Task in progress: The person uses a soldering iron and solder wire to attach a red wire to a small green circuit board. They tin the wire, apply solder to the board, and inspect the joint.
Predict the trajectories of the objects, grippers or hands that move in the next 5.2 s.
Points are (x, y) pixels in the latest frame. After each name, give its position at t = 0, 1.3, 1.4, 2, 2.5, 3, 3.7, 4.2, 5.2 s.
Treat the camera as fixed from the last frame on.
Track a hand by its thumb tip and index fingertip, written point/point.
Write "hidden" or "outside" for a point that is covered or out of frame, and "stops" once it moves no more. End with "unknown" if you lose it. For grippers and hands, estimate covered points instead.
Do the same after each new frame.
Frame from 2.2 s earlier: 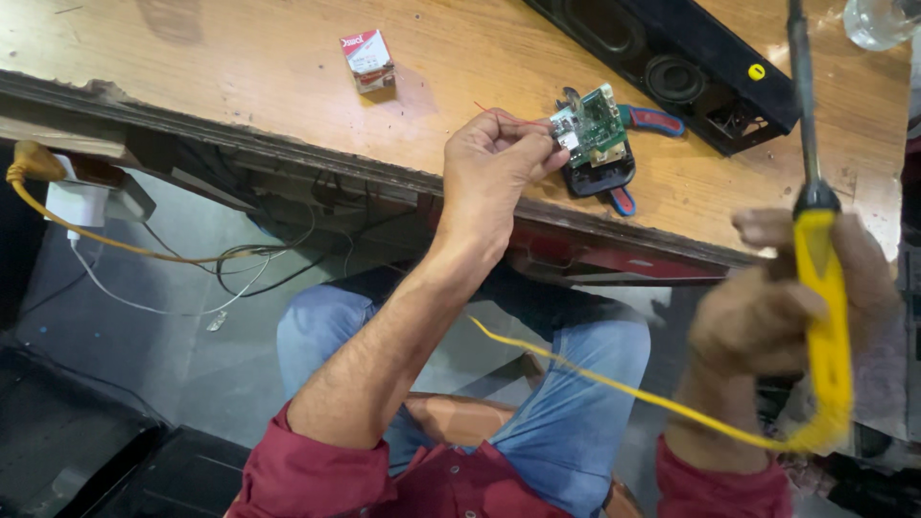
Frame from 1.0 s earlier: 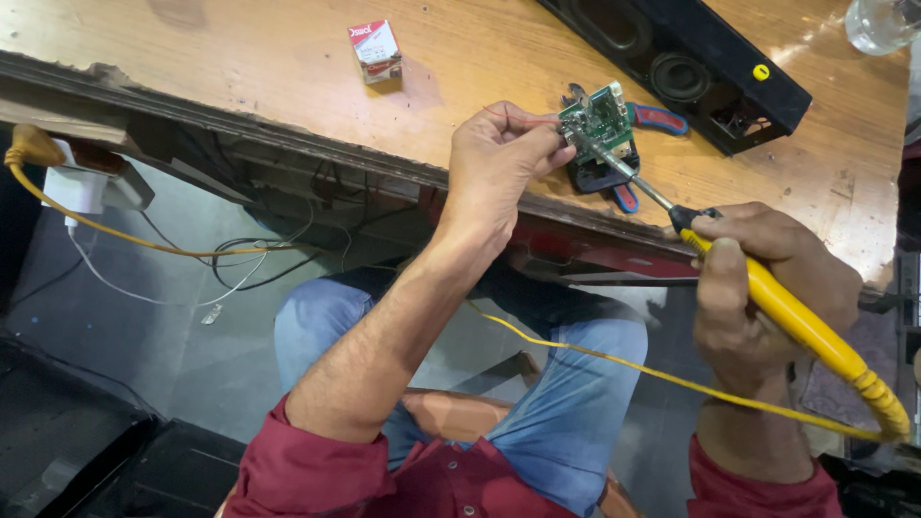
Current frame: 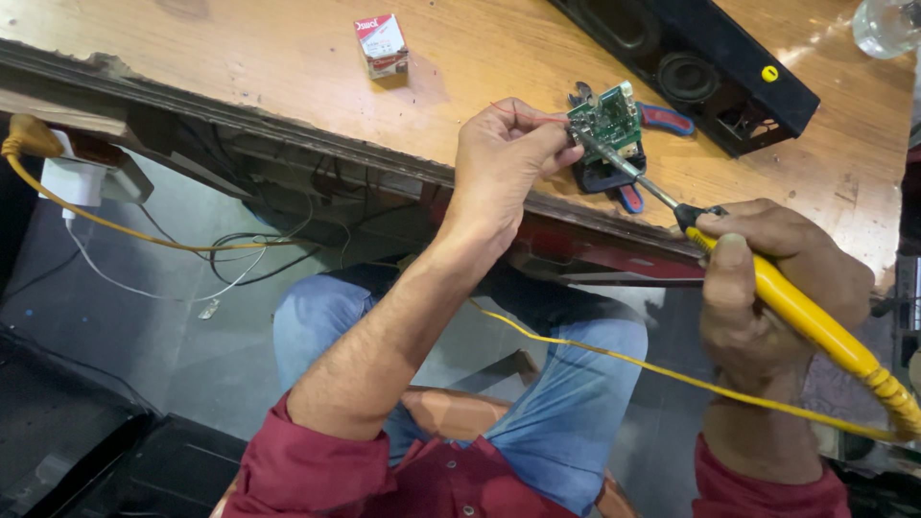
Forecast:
yellow soldering iron: (754, 273) (780, 244) (780, 240) (775, 235) (840, 200) (662, 134) (653, 122) stops
black plastic housing: (609, 167) (609, 167) (609, 167) (609, 167) (609, 167) (602, 168) (592, 158) stops
left hand: (563, 125)/(554, 125) (564, 123)/(560, 123) (565, 124)/(559, 123) (566, 125)/(563, 123) (563, 122)/(557, 122) (554, 117)/(548, 119) (546, 111)/(542, 110) (545, 109)/(544, 107) (550, 113)/(553, 111)
right hand: (726, 229)/(722, 230) (753, 210)/(750, 212) (752, 206)/(749, 212) (746, 200)/(740, 202) (829, 245)/(851, 172) (586, 161)/(639, 122) (575, 154)/(629, 112) stops

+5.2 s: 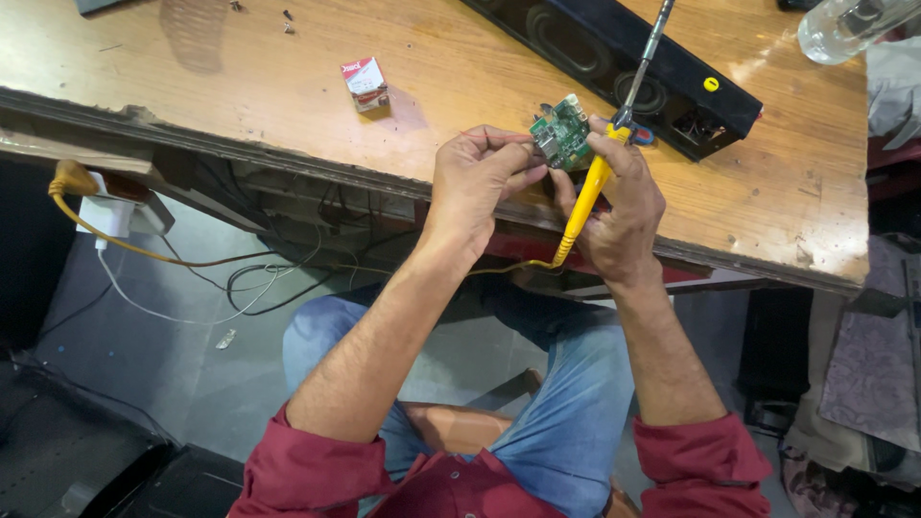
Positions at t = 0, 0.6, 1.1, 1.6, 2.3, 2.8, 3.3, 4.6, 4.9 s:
yellow soldering iron: (613, 144) (616, 143) (609, 142) (579, 137) (212, 22) outside outside hidden hidden
small green circuit board: (563, 134) (566, 131) (559, 133) (543, 119) (543, 119) (543, 119) (543, 119) (573, 173) (573, 175)
black plastic housing: (566, 177) (557, 174) (556, 172) (559, 163) (559, 163) (559, 163) (559, 163) (636, 183) (639, 183)
thin red wire: hidden (500, 130) (495, 140) (468, 155) (468, 155) (468, 155) hidden hidden hidden
left hand: (526, 139)/(529, 138) (470, 142)/(503, 149) (466, 177)/(477, 164) (346, 224)/(355, 211) (187, 235)/(198, 216) (245, 198)/(252, 180) (473, 149)/(492, 67) (555, 222)/(583, 129) (561, 228)/(582, 139)
right hand: (554, 174)/(595, 137) (558, 172)/(600, 137) (553, 176)/(590, 138) (545, 156)/(556, 119) unknown

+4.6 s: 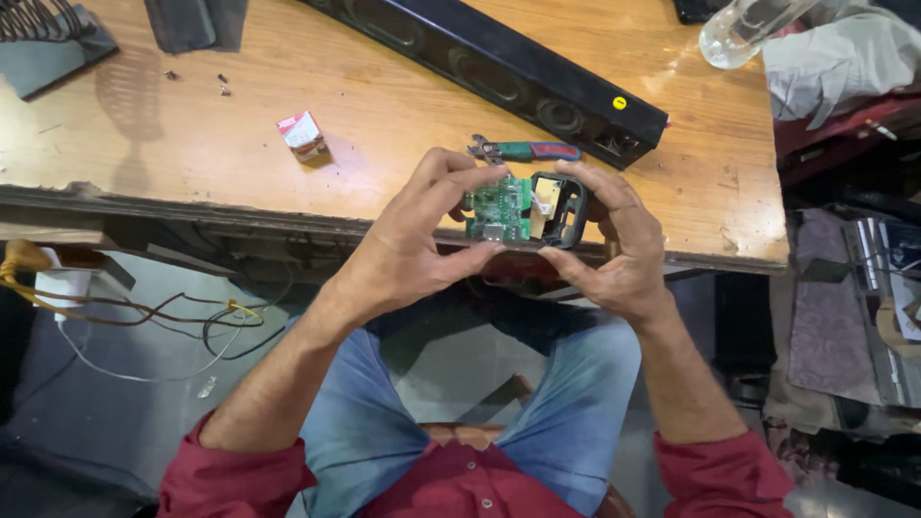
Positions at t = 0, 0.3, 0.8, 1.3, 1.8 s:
black plastic housing: (558, 210) (560, 210) (556, 211) (548, 199) (533, 212)
thin red wire: hidden hidden (461, 301) (486, 277) (530, 265)
left hand: (493, 252)/(503, 170) (499, 256)/(505, 177) (501, 255)/(504, 170) (487, 224)/(486, 176) (502, 216)/(490, 178)
right hand: (543, 250)/(576, 166) (547, 255)/(579, 168) (543, 250)/(571, 170) (538, 235)/(564, 161) (553, 259)/(562, 216)

